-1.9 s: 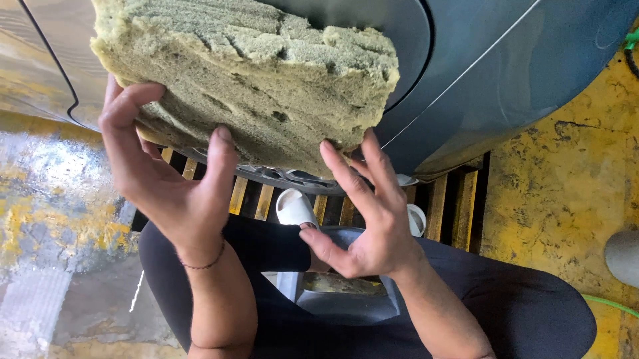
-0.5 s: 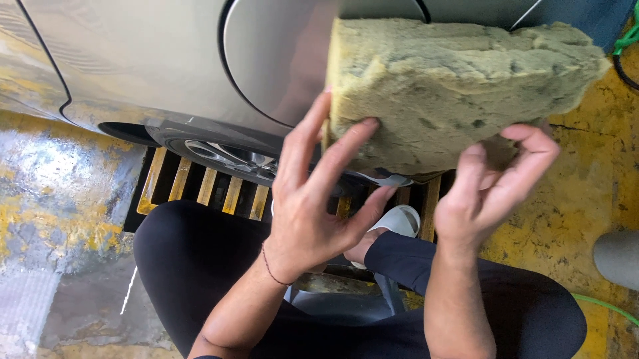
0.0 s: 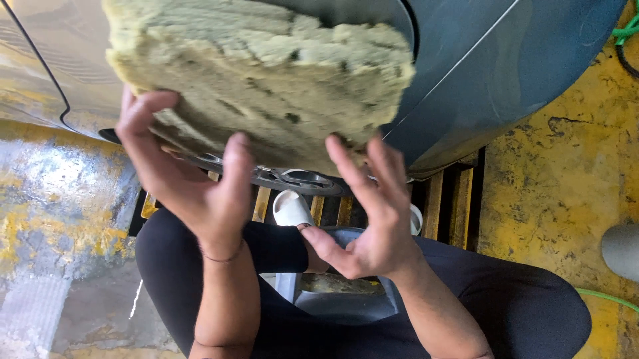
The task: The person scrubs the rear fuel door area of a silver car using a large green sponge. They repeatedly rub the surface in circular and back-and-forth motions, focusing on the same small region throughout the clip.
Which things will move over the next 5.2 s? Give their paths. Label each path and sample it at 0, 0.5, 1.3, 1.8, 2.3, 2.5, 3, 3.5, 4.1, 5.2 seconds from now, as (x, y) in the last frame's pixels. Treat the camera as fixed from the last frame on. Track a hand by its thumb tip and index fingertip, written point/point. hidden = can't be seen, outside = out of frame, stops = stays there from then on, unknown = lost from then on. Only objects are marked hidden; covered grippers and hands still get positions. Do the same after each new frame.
large green sponge: (260, 85) (267, 90) (412, 102) (408, 102) (396, 104) (362, 98) (251, 101) (379, 99) (459, 114) (358, 90)
left hand: (236, 131)/(174, 107) (243, 146)/(184, 117) (366, 193)/(327, 136) (346, 170)/(321, 136) (336, 165)/(308, 130) (311, 156)/(275, 126) (217, 160)/(175, 135) (329, 174)/(283, 132) (394, 196)/(383, 147) (316, 166)/(260, 122)
right hand: (309, 228)/(332, 149) (329, 195)/(346, 144) (440, 152)/(474, 146) (433, 161)/(459, 152) (396, 179)/(450, 147) (376, 204)/(420, 146) (316, 246)/(329, 157) (422, 169)/(444, 139) (484, 140)/(511, 144) (388, 205)/(435, 128)

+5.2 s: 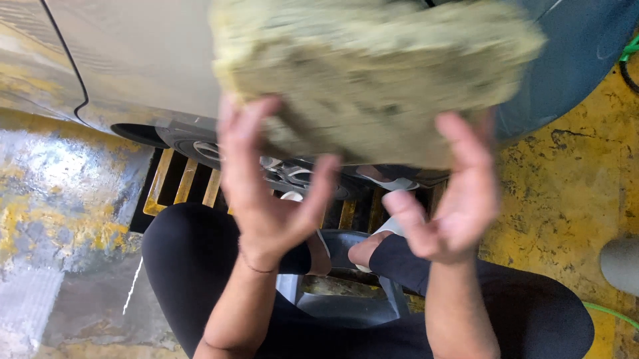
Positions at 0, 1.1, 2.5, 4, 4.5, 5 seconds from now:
large green sponge: (371, 80) (394, 138) (366, 140) (401, 94) (411, 99) (418, 90)
left hand: (328, 152)/(278, 106) (340, 193)/(316, 158) (313, 185)/(273, 163) (326, 147)/(284, 123) (339, 151)/(302, 118) (338, 158)/(293, 115)
right hand: (395, 194)/(443, 120) (417, 182)/(457, 158) (394, 185)/(438, 169) (422, 168)/(484, 150) (424, 169)/(477, 135) (425, 182)/(493, 138)

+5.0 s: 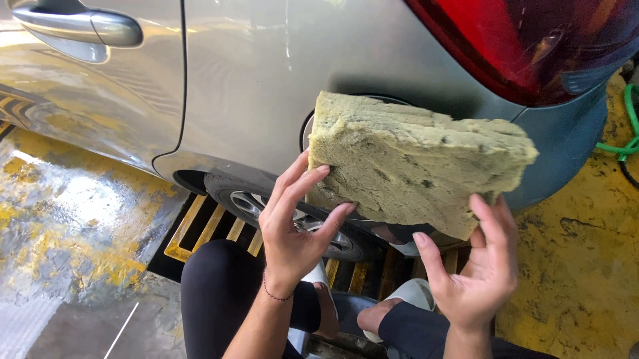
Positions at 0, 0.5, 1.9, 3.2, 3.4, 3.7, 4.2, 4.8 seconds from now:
large green sponge: (414, 162) (420, 173) (383, 156) (424, 257) (420, 225) (416, 210) (348, 243) (425, 256)
left hand: (352, 205)/(324, 170) (356, 223)/(331, 187) (321, 201)/(290, 171) (377, 283)/(389, 267) (362, 250)/(368, 239) (349, 240)/(348, 218) (290, 266)/(285, 245) (402, 272)/(420, 272)
right hand: (422, 234)/(473, 202) (424, 245)/(489, 211) (398, 227)/(452, 195) (423, 295)/(467, 258) (428, 265)/(478, 250) (418, 257)/(469, 244) (367, 286)/(389, 279) (433, 287)/(433, 271)

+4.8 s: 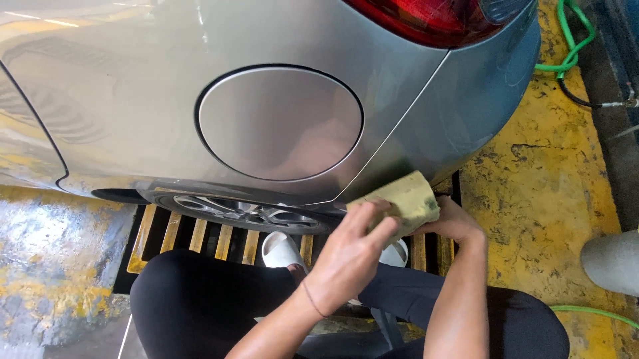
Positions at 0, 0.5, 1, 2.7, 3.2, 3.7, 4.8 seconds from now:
large green sponge: (396, 206) (391, 184) (336, 133) (279, 119) (315, 53) (273, 142) (396, 149)
left hand: (375, 229)/(392, 224) (356, 201)/(368, 195) (268, 188)/(242, 164) (207, 136)/(187, 127) unknown
right hand: (409, 234)/(408, 218) (411, 220)/(416, 208) (335, 200)/(403, 149) (306, 212)/(385, 129) (279, 122)/(325, 62) (376, 159)/(355, 136) (425, 189)/(476, 141)

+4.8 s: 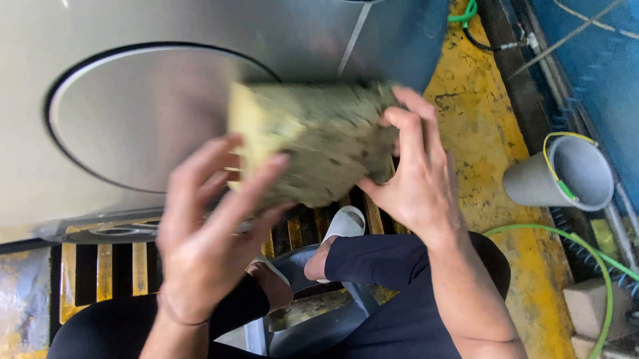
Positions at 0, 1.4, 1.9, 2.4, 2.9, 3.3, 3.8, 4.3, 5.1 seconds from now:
large green sponge: (312, 142) (169, 141) (191, 98) (339, 89) (269, 77) (217, 104) (225, 160) (337, 102) (256, 88)
left hand: (278, 195)/(269, 163) (133, 235)/(44, 203) (171, 216)/(56, 184) (280, 193)/(260, 151) (202, 180)/(129, 142) (124, 186)/(14, 143) (169, 223)/(98, 187) (285, 201)/(228, 178) (201, 204)/(111, 189)
right hand: (353, 172)/(389, 118) (275, 227)/(290, 175) (280, 197)/(320, 115) (366, 149)/(416, 84) (337, 189)/(385, 96) (283, 206)/(309, 134) (296, 222)/(308, 174) (396, 130)/(396, 99) (349, 128)/(351, 88)

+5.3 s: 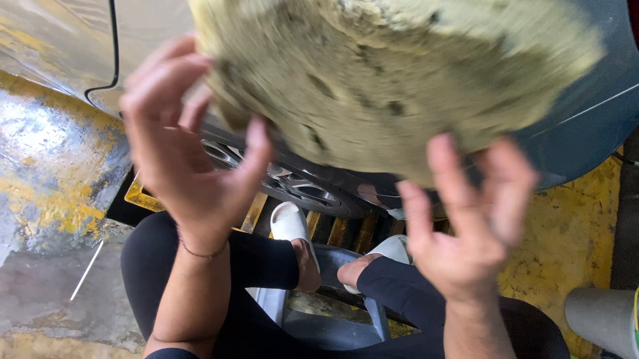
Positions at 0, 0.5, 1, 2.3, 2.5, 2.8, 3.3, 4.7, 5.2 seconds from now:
large green sponge: (389, 75) (365, 80) (546, 109) (342, 72) (410, 82) (523, 122) (540, 158) (412, 89) (409, 105)
left hand: (254, 116)/(201, 68) (271, 70)/(299, 13) (439, 145)/(462, 118) (247, 98)/(227, 42) (367, 126)/(306, 17) (451, 193)/(463, 89) (433, 202)/(488, 149) (304, 140)/(319, 65) (291, 153)/(315, 81)
right hand: (413, 180)/(438, 151) (356, 222)/(371, 180) (489, 211)/(576, 176) (361, 183)/(380, 147) (389, 182)/(449, 153) (482, 174)/outside (525, 196)/outside (387, 158)/(527, 95) (389, 175)/(511, 119)

